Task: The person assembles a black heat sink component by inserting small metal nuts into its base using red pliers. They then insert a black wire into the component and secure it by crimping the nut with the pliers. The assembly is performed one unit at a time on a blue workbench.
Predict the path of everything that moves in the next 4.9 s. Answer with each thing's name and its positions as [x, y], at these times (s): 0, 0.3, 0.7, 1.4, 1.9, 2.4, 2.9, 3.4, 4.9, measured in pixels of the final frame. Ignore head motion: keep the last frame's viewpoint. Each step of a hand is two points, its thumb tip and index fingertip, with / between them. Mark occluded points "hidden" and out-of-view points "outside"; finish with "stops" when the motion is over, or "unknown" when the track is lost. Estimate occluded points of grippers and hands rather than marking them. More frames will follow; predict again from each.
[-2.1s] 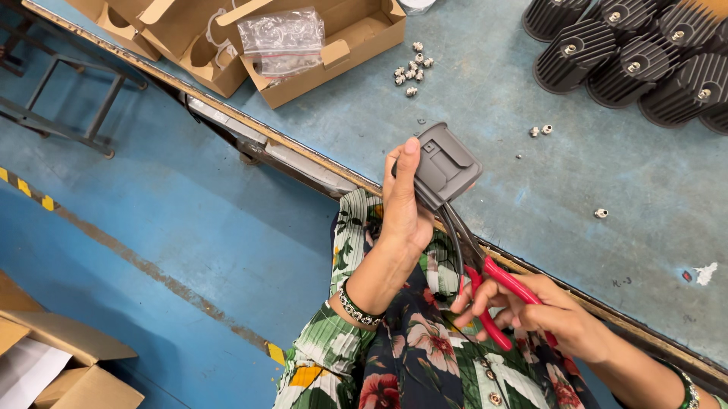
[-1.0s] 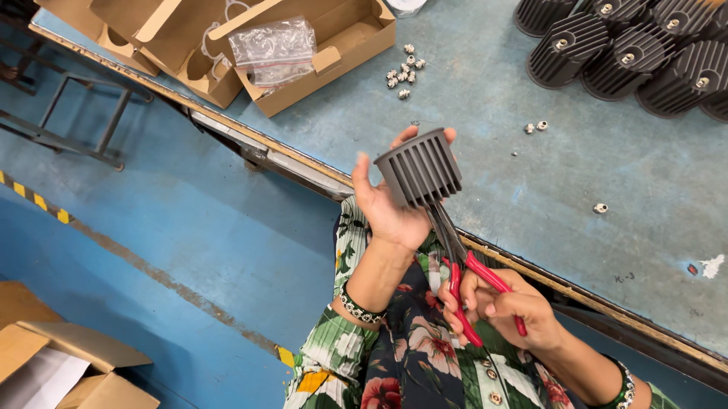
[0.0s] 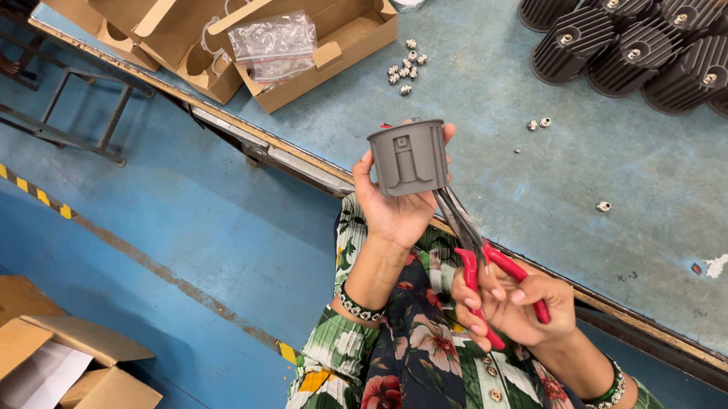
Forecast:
black finned heat sink with wire: [408, 158] [413, 159] [410, 162] [416, 160] [421, 160] [420, 155] [413, 150] [395, 145] [413, 147]
red-handled pliers: [478, 250] [474, 248] [466, 254] [469, 258] [468, 255] [460, 255] [461, 247] [458, 238] [480, 240]
left hand: [369, 148]/[411, 116] [369, 152]/[399, 121] [361, 152]/[401, 125] [363, 151]/[412, 131] [378, 150]/[426, 132] [362, 144]/[428, 121] [360, 142]/[419, 124] [351, 143]/[409, 121] [364, 145]/[418, 123]
right hand: [522, 294]/[506, 296] [516, 298]/[500, 299] [503, 308]/[490, 312] [514, 298]/[502, 304] [512, 297]/[503, 305] [507, 292]/[499, 302] [511, 283]/[503, 295] [512, 282]/[475, 285] [535, 305]/[479, 274]

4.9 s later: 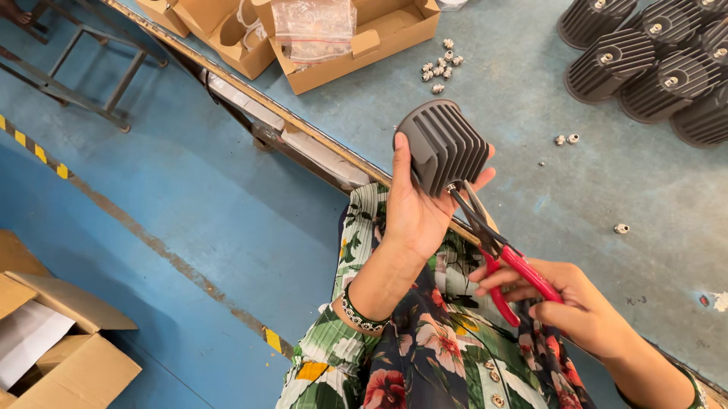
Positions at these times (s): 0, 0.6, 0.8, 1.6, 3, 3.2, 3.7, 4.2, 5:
black finned heat sink with wire: [442, 145] [446, 145] [448, 145] [444, 147] [425, 143] [422, 146] [428, 149] [425, 157] [431, 164]
red-handled pliers: [496, 248] [497, 247] [498, 246] [498, 246] [482, 238] [477, 241] [474, 251] [462, 264] [458, 273]
left hand: [394, 137]/[450, 122] [399, 136]/[450, 123] [402, 136]/[448, 125] [417, 141]/[432, 126] [391, 145]/[438, 117] [388, 153]/[433, 124] [372, 152]/[428, 125] [381, 153]/[423, 117] [394, 148]/[451, 133]
right hand: [546, 319]/[491, 281] [550, 313]/[494, 283] [551, 310]/[497, 284] [539, 305]/[510, 303] [522, 290]/[512, 294] [517, 294]/[506, 297] [498, 309]/[482, 310] [488, 323]/[469, 322] [480, 334]/[457, 321]

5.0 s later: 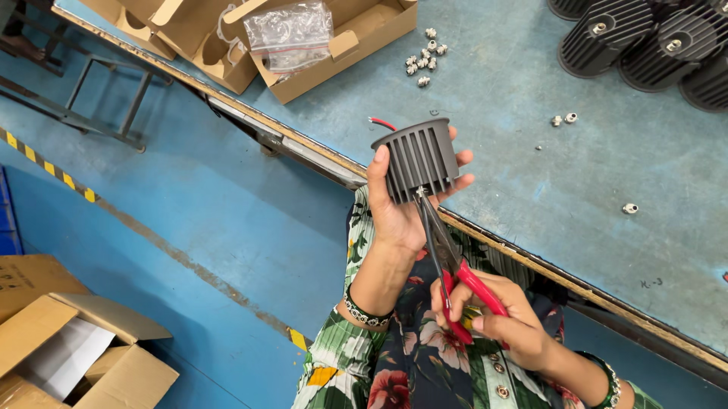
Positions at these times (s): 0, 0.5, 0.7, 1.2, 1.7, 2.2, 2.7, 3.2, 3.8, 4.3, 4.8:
black finned heat sink with wire: [417, 160] [411, 160] [411, 162] [413, 161] [414, 161] [424, 160] [419, 162] [420, 163] [421, 159] [422, 153] [405, 141]
red-handled pliers: [456, 268] [458, 268] [459, 268] [464, 267] [467, 262] [474, 258] [477, 268] stops
left hand: [377, 150]/[435, 126] [372, 156]/[410, 129] [374, 160]/[396, 136] [378, 157]/[398, 136] [380, 158]/[397, 136] [388, 154]/[421, 128] [386, 164]/[393, 133] [385, 168]/[396, 133] [383, 171]/[406, 125] [369, 161]/[388, 109] [368, 148]/[381, 137]
right hand: [483, 329]/[460, 316] [492, 336]/[436, 292] [500, 340]/[439, 300] [501, 334]/[445, 302] [499, 331]/[457, 309] [506, 320]/[483, 312] [513, 331]/[481, 322] [513, 325]/[499, 321] [520, 314]/[518, 317] [522, 308]/[522, 316] [513, 323]/[469, 308]

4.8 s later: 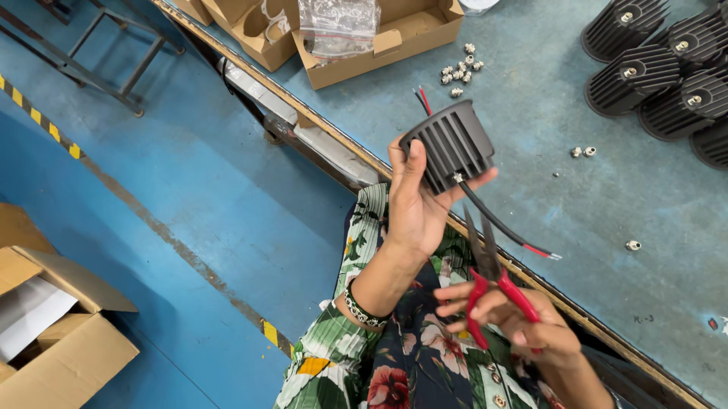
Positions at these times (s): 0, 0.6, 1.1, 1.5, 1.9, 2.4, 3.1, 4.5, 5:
black finned heat sink with wire: [448, 145] [466, 161] [469, 166] [467, 160] [469, 161] [467, 162] [465, 163] [460, 169] [477, 185]
red-handled pliers: [491, 276] [504, 278] [512, 278] [509, 273] [517, 275] [521, 274] [523, 278] [580, 235] [600, 213]
left hand: [412, 146]/[424, 138] [425, 151]/[439, 140] [436, 158]/[440, 141] [436, 164]/[433, 142] [446, 172]/[433, 148] [462, 182]/[434, 157] [458, 185]/[431, 157] [431, 157]/[460, 149] [475, 203]/[442, 178]
right hand: [520, 337]/[478, 317] [529, 339]/[492, 320] [536, 340]/[509, 322] [534, 336]/[505, 322] [546, 338]/[515, 322] [546, 335]/[520, 319] [555, 320]/[549, 331] [572, 257]/[581, 247] [503, 238]/[521, 220]

